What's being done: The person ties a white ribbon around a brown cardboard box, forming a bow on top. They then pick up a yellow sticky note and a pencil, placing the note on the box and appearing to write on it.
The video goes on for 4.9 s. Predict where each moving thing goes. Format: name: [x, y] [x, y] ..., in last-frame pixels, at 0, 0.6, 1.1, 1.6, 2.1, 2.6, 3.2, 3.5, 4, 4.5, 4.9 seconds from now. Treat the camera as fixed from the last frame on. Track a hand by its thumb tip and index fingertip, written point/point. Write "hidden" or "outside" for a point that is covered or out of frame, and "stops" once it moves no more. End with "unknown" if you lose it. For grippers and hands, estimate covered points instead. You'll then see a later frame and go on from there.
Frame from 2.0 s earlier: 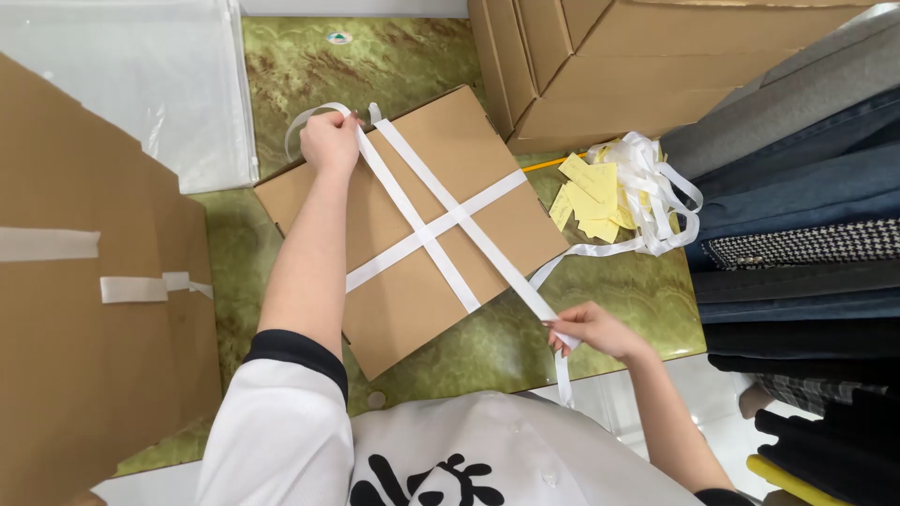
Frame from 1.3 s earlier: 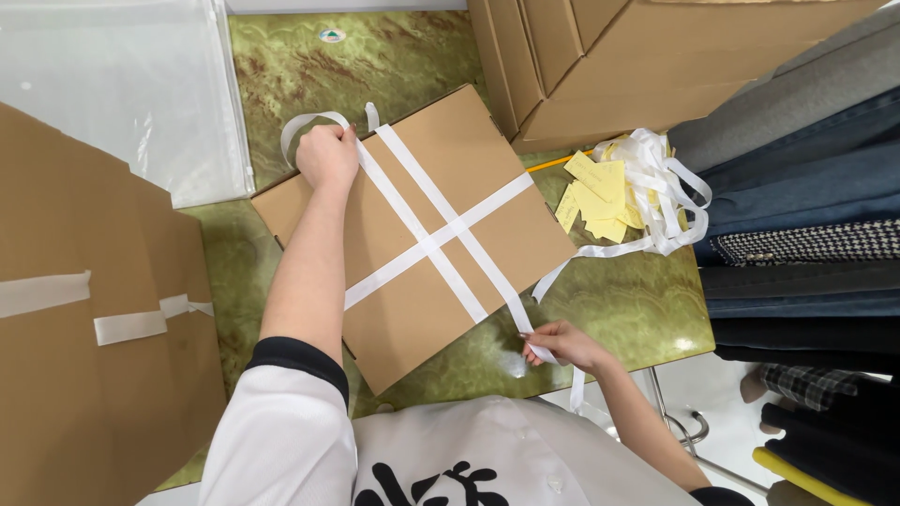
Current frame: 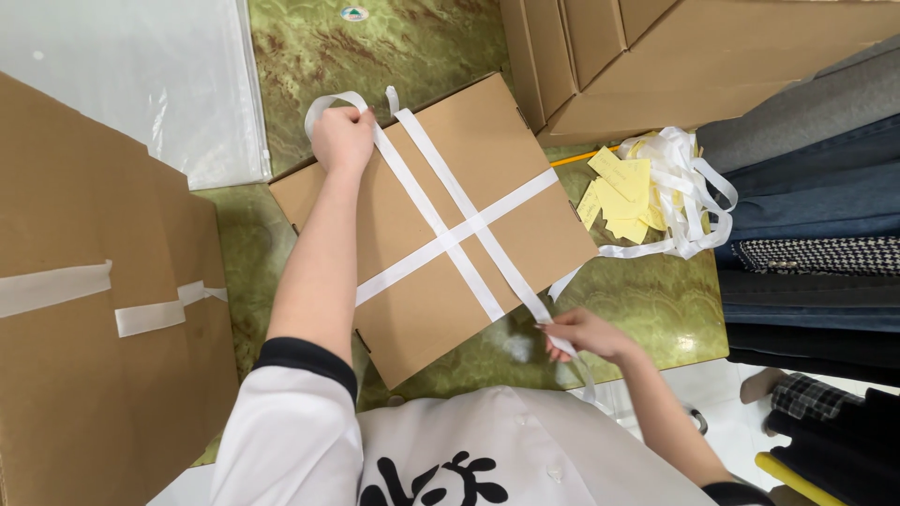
white satin ribbon: [467, 229] [458, 240] [453, 258] [453, 251] [444, 254] [437, 268] [442, 246] [441, 252] [445, 241] [451, 240] [453, 228]
left hand: [369, 114]/[372, 128] [381, 75]/[396, 79] [442, 171]/[484, 114] [485, 273]/[494, 254] [458, 206]/[485, 188] [466, 218]/[487, 212] [449, 202]/[478, 189] [430, 191]/[456, 177] [448, 197]/[471, 181] [462, 201]/[471, 193] [457, 207]/[463, 207]
right hand: [540, 329]/[543, 348] [630, 322]/[627, 335] [566, 283]/[543, 292] [496, 239]/[455, 232] [417, 195]/[371, 161] [392, 218]/[394, 211] [397, 169]/[392, 127] [504, 200]/[500, 203] [455, 260]/[447, 246] [468, 244]/[467, 247] [464, 228]/[465, 216]

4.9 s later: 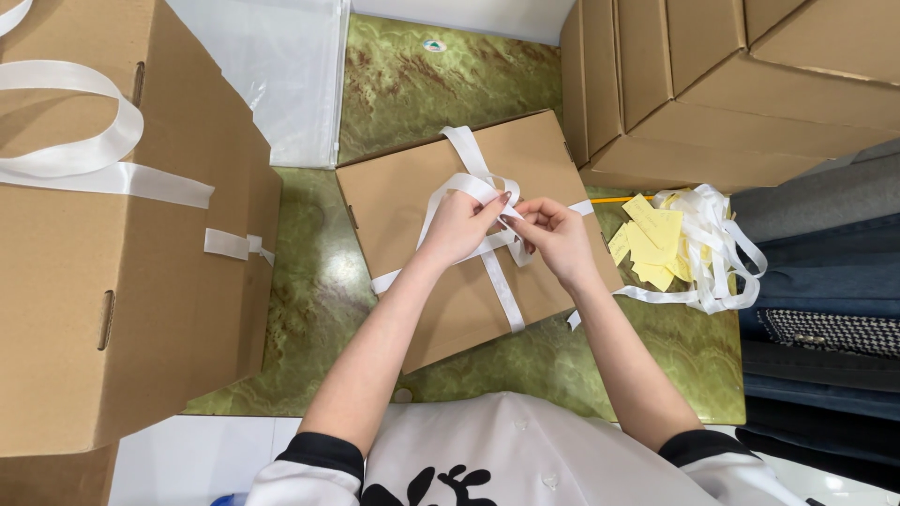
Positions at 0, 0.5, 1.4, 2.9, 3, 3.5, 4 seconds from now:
white satin ribbon: [499, 222] [502, 220] [502, 221] [503, 241] [502, 241] [494, 239] [493, 229]
left hand: [507, 202]/[511, 205] [504, 202]/[496, 213] [498, 201]/[494, 218] [499, 167]/[491, 194] [495, 167]/[488, 193] [495, 167]/[487, 198] [496, 170]/[488, 201]
right hand: [509, 222]/[512, 213] [517, 202]/[511, 209] [535, 192]/[535, 194] [473, 381]/[453, 361] [491, 363]/[460, 344] [509, 247]/[501, 226] [502, 210]/[509, 213]

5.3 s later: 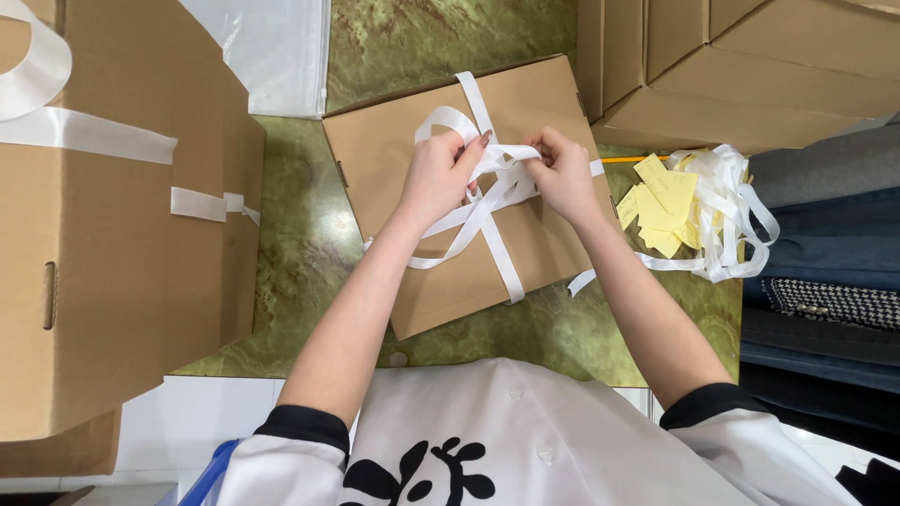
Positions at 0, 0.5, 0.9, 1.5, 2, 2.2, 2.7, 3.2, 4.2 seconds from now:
left hand: [483, 143]/[480, 174] [482, 144]/[479, 175] [482, 144]/[478, 174] [472, 163]/[470, 191] [468, 177]/[453, 212] [468, 181]/[454, 214] [472, 187]/[472, 209] [482, 192]/[476, 219] [480, 193]/[470, 223]
right hand: [530, 159]/[521, 151] [526, 159]/[507, 147] [519, 165]/[505, 162] [557, 146]/[540, 109] [623, 49]/[595, 14] outside [538, 159]/[538, 169] [498, 165]/[516, 162] [500, 139]/[521, 134]

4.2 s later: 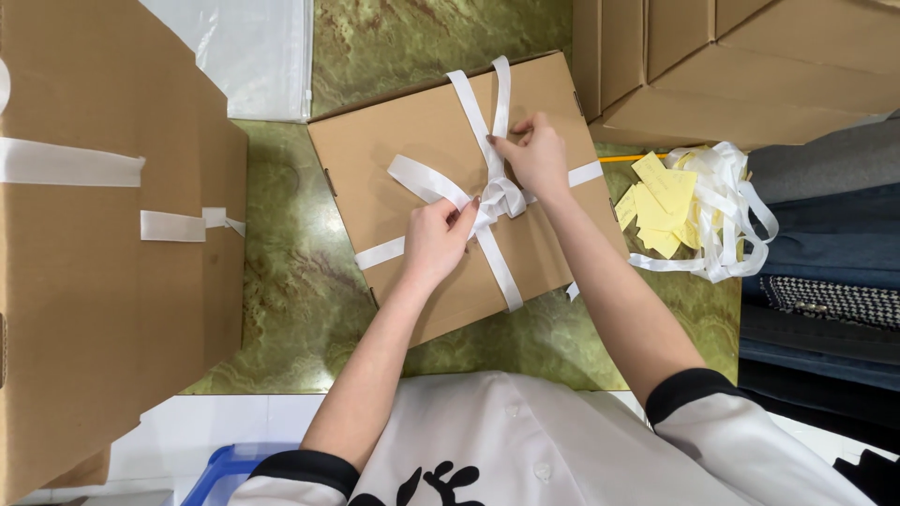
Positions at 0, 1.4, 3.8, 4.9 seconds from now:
white satin ribbon: [498, 197] [492, 186] [472, 200] [472, 240]
left hand: [476, 202]/[466, 234] [468, 215]/[480, 202] [434, 312]/[438, 342] [299, 342]/[318, 353]
right hand: [496, 142]/[517, 136] [526, 80]/[524, 70] outside [467, 253]/[459, 254]

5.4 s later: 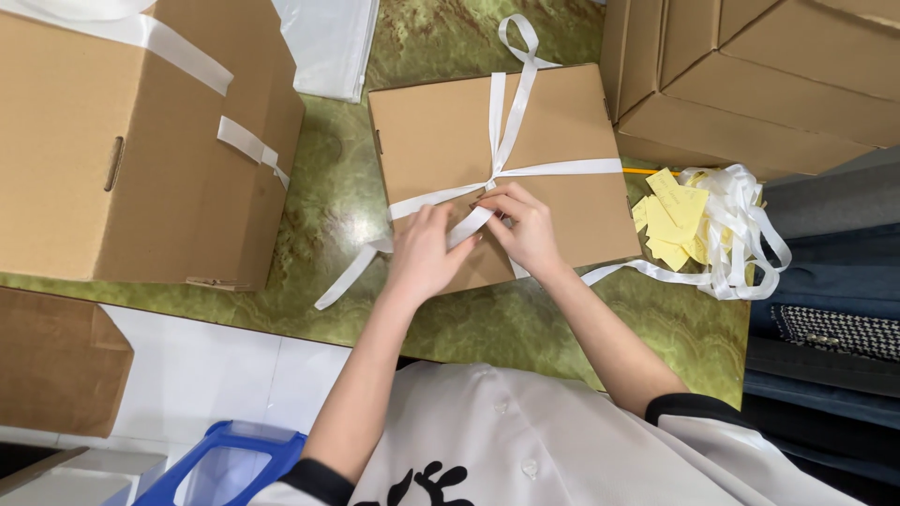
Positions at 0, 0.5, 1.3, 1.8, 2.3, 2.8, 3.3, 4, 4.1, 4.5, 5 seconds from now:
white satin ribbon: [491, 186] [495, 180] [498, 172] [503, 161] [503, 154] [504, 152] [497, 147] [498, 142] [498, 138] [497, 152] [501, 138]
left hand: [470, 243]/[451, 216] [484, 242]/[479, 257] [490, 209]/[479, 226] [499, 191]/[495, 159] [513, 184]/[513, 156] [518, 168]/[514, 163] [507, 130]/[503, 178] [499, 122]/[510, 151] [507, 120]/[516, 155] [496, 115]/[522, 140] [500, 98]/[530, 122]
right hand: [482, 212]/[478, 209] [504, 216]/[504, 192] [504, 177]/[498, 173] [512, 155]/[507, 161] [515, 149]/[507, 149] [512, 143]/[505, 141] [528, 142]/[514, 119] [522, 137]/[527, 132] [524, 126]/[530, 128] [528, 124]/[534, 140] [522, 120]/[524, 159]

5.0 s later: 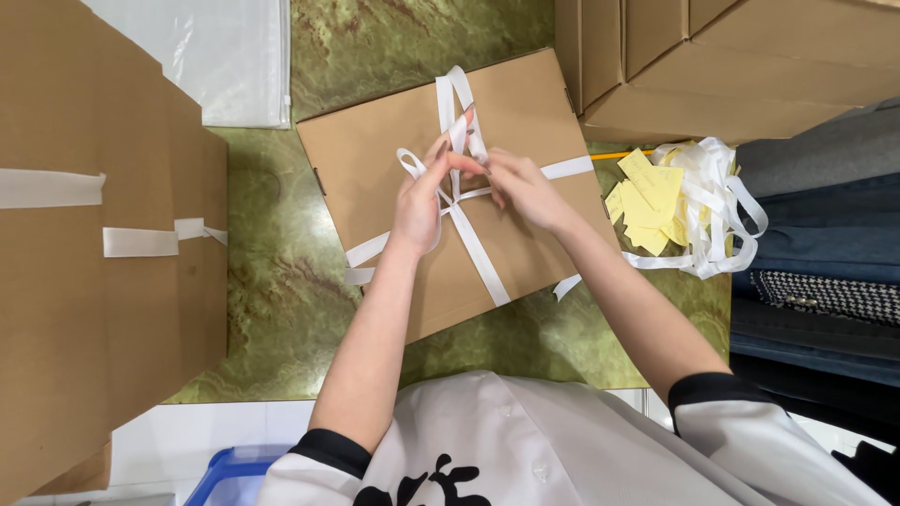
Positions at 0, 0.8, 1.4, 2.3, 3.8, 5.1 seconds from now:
white satin ribbon: [457, 190] [457, 191] [454, 206] [445, 249] [450, 230] [455, 230]
flat brown cardboard box: [456, 191] [456, 191] [456, 191] [454, 229] [461, 234] [461, 234]
left hand: [448, 148]/[487, 169] [449, 146]/[485, 165] [382, 172]/[411, 227] [407, 210]/[454, 232] [447, 233]/[435, 244] [450, 224]/[450, 232]
right hand: [478, 164]/[487, 205] [459, 184]/[462, 195] [474, 174]/[467, 197] [454, 208]/[450, 228] [454, 205]/[452, 208] [447, 188]/[446, 184]

